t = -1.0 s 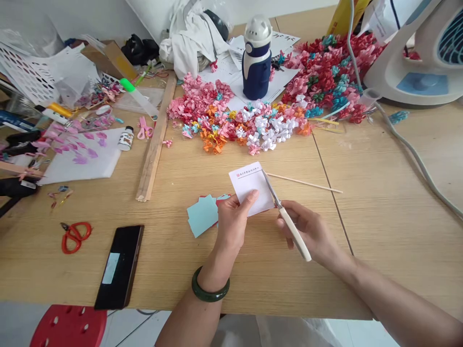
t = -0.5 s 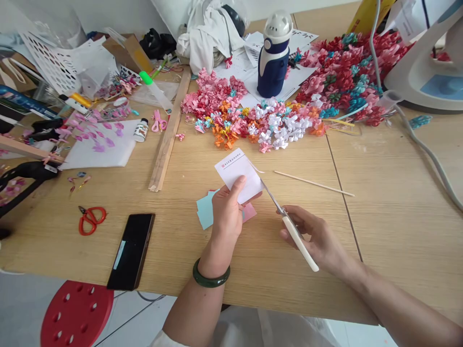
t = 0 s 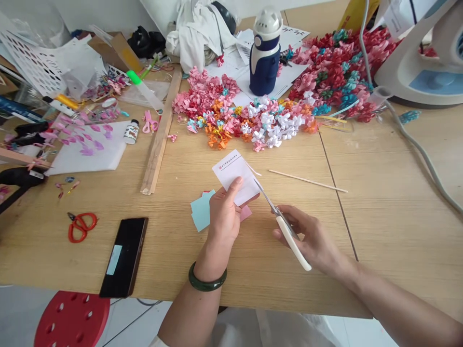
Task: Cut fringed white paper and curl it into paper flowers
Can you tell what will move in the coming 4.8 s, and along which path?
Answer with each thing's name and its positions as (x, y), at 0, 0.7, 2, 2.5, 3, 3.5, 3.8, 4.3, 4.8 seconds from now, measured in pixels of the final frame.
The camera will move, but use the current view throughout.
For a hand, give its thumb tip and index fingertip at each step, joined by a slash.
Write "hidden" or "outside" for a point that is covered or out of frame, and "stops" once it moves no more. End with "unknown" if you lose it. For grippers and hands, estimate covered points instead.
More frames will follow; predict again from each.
white printed paper sheet: (237, 177) (237, 178) (246, 180) (248, 181) (248, 182) (254, 184) (253, 185) (259, 187) (251, 183)
white-handled scissors: (280, 220) (279, 219) (284, 216) (284, 217) (284, 216) stops
left hand: (244, 175)/(244, 174) (245, 176)/(244, 174) (253, 180)/(252, 180) (246, 177)/(246, 174) (250, 179)/(249, 175) (256, 180)/(257, 181) (256, 180)/(255, 180) (261, 185)/(261, 182) (252, 179)/(251, 177)
right hand: (271, 230)/(271, 218) (270, 230)/(273, 224) (274, 223)/(273, 217) (273, 223)/(273, 219) (274, 223)/(273, 216) (277, 220)/(276, 219) (275, 221)/(273, 214) (276, 218)/(278, 217) (274, 223)/(273, 213)

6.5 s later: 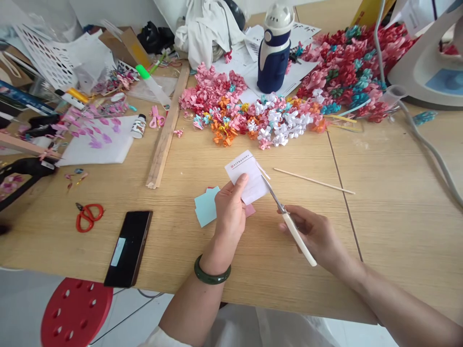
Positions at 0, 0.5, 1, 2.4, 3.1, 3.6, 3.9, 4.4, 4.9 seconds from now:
white printed paper sheet: (247, 176) (254, 180) (254, 181) (257, 180) (242, 175) (242, 175) (242, 175) (243, 176) (251, 180)
left hand: (248, 173)/(248, 169) (255, 177)/(255, 174) (256, 176)/(255, 174) (259, 178)/(259, 177) (244, 171)/(244, 168) (244, 172)/(245, 168) (244, 172)/(244, 168) (246, 172)/(245, 169) (253, 176)/(252, 176)

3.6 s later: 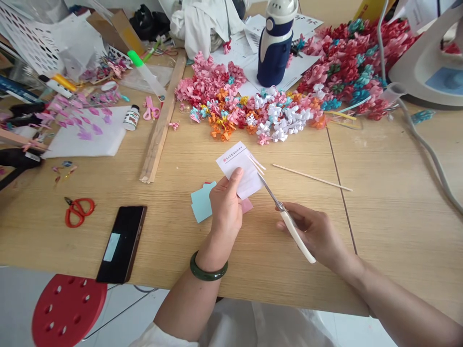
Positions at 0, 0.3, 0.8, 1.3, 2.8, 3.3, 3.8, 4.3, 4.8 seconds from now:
white printed paper sheet: (240, 170) (240, 170) (242, 171) (250, 175) (258, 179) (250, 175) (238, 169) stops
left hand: (243, 166)/(244, 163) (243, 166)/(242, 162) (245, 167)/(244, 164) (252, 171)/(250, 172) (261, 176)/(262, 175) (253, 172)/(253, 171) (241, 165)/(242, 162) stops

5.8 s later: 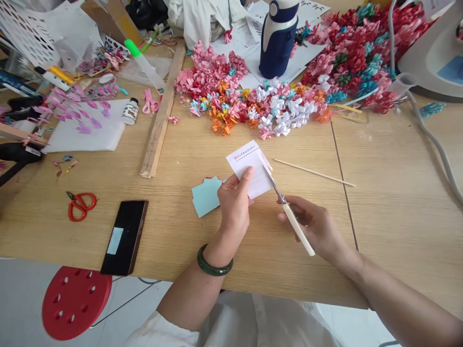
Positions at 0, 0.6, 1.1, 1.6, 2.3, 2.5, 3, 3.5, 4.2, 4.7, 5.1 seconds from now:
white printed paper sheet: (250, 170) (257, 173) (258, 173) (261, 175) (237, 164) (238, 165) (238, 165) (238, 165) (245, 167) (248, 169) (250, 170)
left hand: (252, 166)/(253, 165) (262, 170)/(263, 170) (262, 170)/(263, 172) (266, 173)/(267, 177) (241, 159)/(242, 157) (241, 159)/(243, 158) (241, 160)/(242, 158) (241, 161)/(243, 158) (246, 163)/(250, 162) (249, 164)/(251, 163) (252, 166)/(253, 167)

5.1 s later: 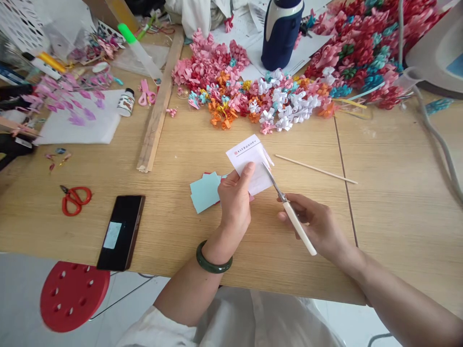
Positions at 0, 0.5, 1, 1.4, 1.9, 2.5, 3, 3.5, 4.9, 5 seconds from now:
white printed paper sheet: (250, 165) (256, 168) (260, 171) (261, 172) (258, 168) (241, 160) (242, 160) (242, 160) (250, 163) (250, 164)
left hand: (253, 161)/(254, 162) (259, 164)/(262, 165) (264, 167)/(268, 170) (265, 166)/(269, 168) (259, 162)/(261, 165) (242, 154)/(244, 153) (241, 155)/(245, 154) (243, 156)/(246, 154) (249, 160)/(253, 159) (249, 160)/(253, 160)

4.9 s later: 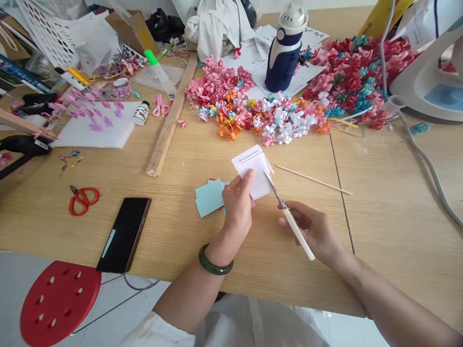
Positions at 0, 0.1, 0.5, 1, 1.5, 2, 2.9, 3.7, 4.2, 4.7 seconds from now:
white printed paper sheet: (253, 172) (253, 172) (254, 173) (261, 176) (260, 178) (261, 178) (254, 174) (245, 170) stops
left hand: (253, 168)/(256, 168) (253, 168)/(256, 168) (254, 168)/(258, 170) (262, 172)/(266, 172) (258, 170)/(260, 173) (259, 171)/(260, 179) (254, 167)/(255, 173) (244, 162)/(246, 165) stops

